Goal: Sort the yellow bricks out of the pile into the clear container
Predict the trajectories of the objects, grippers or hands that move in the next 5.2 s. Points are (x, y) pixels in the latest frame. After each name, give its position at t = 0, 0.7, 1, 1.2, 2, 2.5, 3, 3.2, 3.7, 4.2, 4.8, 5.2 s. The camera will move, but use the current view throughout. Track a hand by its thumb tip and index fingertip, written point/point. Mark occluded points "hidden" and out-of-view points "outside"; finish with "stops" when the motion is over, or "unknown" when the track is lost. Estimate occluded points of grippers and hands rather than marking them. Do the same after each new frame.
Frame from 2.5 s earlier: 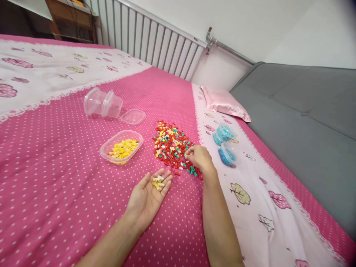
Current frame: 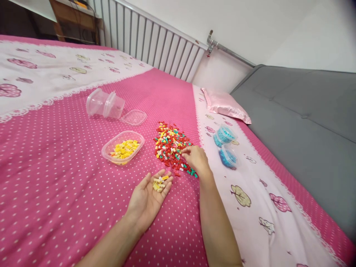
right hand: (184, 154)/(181, 153) (179, 161)/(177, 158) (178, 161)/(178, 159) (181, 159)/(181, 156) (168, 168)/(166, 162) (158, 158)/(157, 154) (156, 158)/(157, 154) (157, 159)/(156, 157) (165, 154)/(163, 153) (187, 151)/(183, 147) (176, 157)/(175, 155) (183, 155)/(180, 155)

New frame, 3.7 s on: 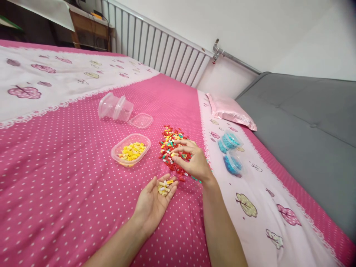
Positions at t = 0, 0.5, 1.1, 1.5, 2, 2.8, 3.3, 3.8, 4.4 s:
right hand: (171, 158)/(170, 156) (193, 156)/(188, 151) (181, 161)/(180, 159) (188, 160)/(185, 159) (181, 162)/(181, 160) (181, 166)/(176, 160) (178, 159)/(175, 153) (177, 158)/(177, 157) (182, 157)/(182, 156)

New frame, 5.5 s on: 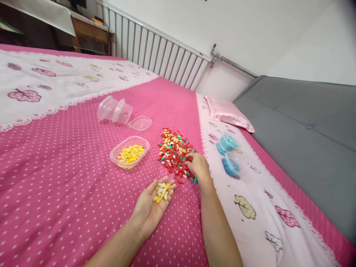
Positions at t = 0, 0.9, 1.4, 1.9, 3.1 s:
handful of yellow bricks: (162, 192) (162, 192) (162, 192) (162, 192) (114, 162)
left hand: (160, 181)/(166, 177) (160, 182)/(167, 177) (160, 182)/(167, 178) (159, 180)/(167, 177) (112, 153)/(118, 145)
right hand: (187, 162)/(186, 158) (187, 162)/(184, 161) (185, 160)/(185, 159) (173, 179)/(173, 172) (191, 152)/(192, 150)

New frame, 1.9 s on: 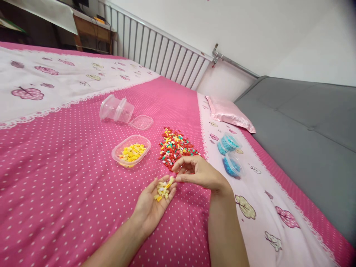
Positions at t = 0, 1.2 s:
handful of yellow bricks: (163, 191) (116, 159)
left hand: (160, 179)/(167, 176) (114, 150)/(120, 143)
right hand: (175, 178)/(174, 171) (192, 151)/(193, 149)

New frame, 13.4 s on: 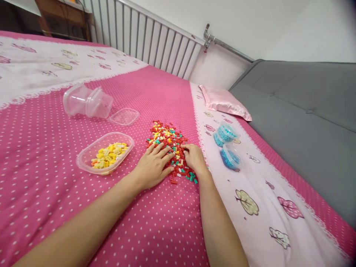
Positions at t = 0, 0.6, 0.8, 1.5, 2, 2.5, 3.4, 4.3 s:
left hand: (175, 167)/(176, 156) (171, 154)/(170, 153) (170, 146)/(171, 146) (149, 134)/(171, 145) (147, 134)/(168, 142) stops
right hand: (186, 151)/(180, 146) (186, 148)/(181, 144) (184, 148)/(181, 148) (182, 138)/(176, 133) (187, 152)/(183, 149) (187, 151)/(184, 150) (185, 142)/(183, 141) (183, 140)/(183, 141)

